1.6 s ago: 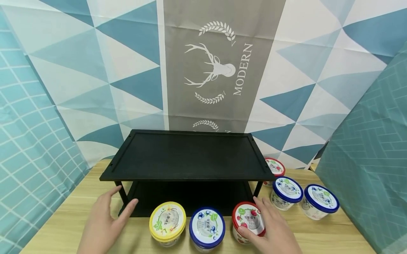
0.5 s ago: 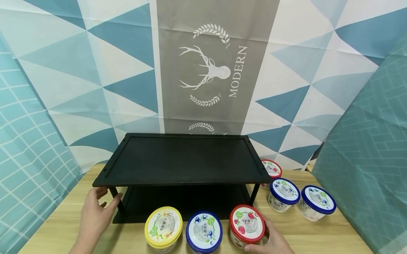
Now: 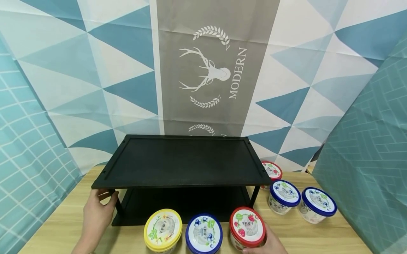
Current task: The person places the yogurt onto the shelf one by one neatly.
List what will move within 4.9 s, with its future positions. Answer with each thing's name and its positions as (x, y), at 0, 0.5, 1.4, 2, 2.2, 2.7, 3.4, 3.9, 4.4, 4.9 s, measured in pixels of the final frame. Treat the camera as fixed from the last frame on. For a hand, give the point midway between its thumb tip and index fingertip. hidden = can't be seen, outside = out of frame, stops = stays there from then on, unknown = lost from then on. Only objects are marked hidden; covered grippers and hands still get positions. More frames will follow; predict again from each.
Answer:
red-lidded yogurt cup: (247, 229) (246, 228) (261, 212) (267, 194) (269, 190) (270, 183) (268, 175) (263, 172) (256, 169) (247, 167)
right hand: (245, 230) (242, 228) (261, 214) (268, 198) (270, 193) (271, 185) (267, 177) (262, 174) (253, 171) (244, 169)

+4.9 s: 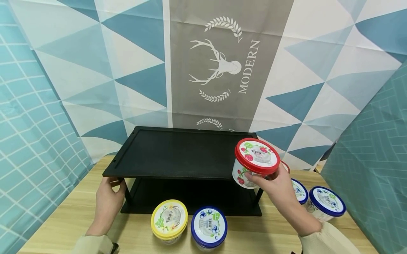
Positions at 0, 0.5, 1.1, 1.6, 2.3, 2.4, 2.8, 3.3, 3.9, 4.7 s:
red-lidded yogurt cup: (256, 162) (246, 161) (234, 157) (226, 154) (220, 152) (219, 153) (215, 152) (210, 151) (203, 150) (194, 148)
right hand: (252, 164) (243, 162) (231, 160) (224, 156) (217, 153) (216, 153) (212, 153) (207, 151) (200, 151) (190, 148)

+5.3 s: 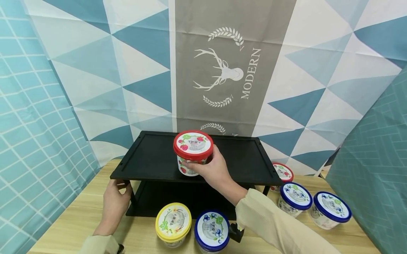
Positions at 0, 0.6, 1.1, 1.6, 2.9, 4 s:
red-lidded yogurt cup: (193, 152) (184, 152) (180, 152) (175, 151) (165, 151) (155, 150)
right hand: (190, 152) (181, 153) (176, 152) (172, 152) (162, 151) (151, 150)

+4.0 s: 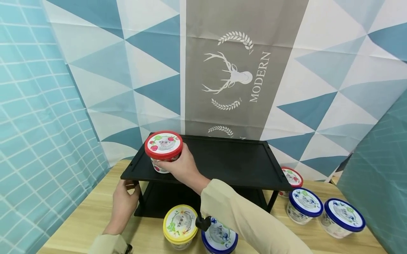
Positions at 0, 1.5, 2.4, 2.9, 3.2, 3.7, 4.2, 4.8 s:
right hand: (160, 151) (159, 151) (173, 155) (182, 156) (189, 158) (202, 164) (217, 175) (228, 198)

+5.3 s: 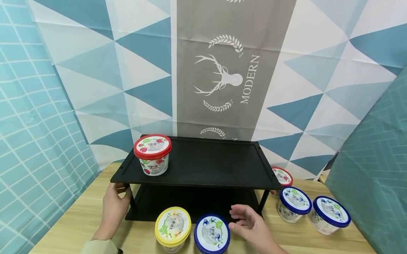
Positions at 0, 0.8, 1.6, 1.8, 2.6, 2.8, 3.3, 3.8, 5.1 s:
blue-lidded yogurt cup: (212, 235) (212, 235) (211, 236) (212, 236) (213, 235) (217, 233) (226, 227) (231, 224) (241, 213)
right hand: (229, 216) (222, 235) (215, 239) (213, 241) (213, 237) (216, 235) (225, 231) (231, 227) (244, 218)

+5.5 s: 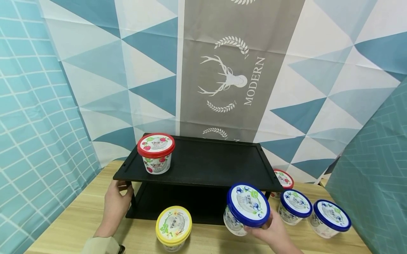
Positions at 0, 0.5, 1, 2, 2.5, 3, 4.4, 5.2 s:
blue-lidded yogurt cup: (247, 209) (244, 199) (246, 190) (246, 173) (241, 167) (239, 164) (226, 160) (219, 159)
right hand: (248, 214) (245, 203) (247, 194) (247, 177) (242, 170) (239, 167) (226, 163) (218, 160)

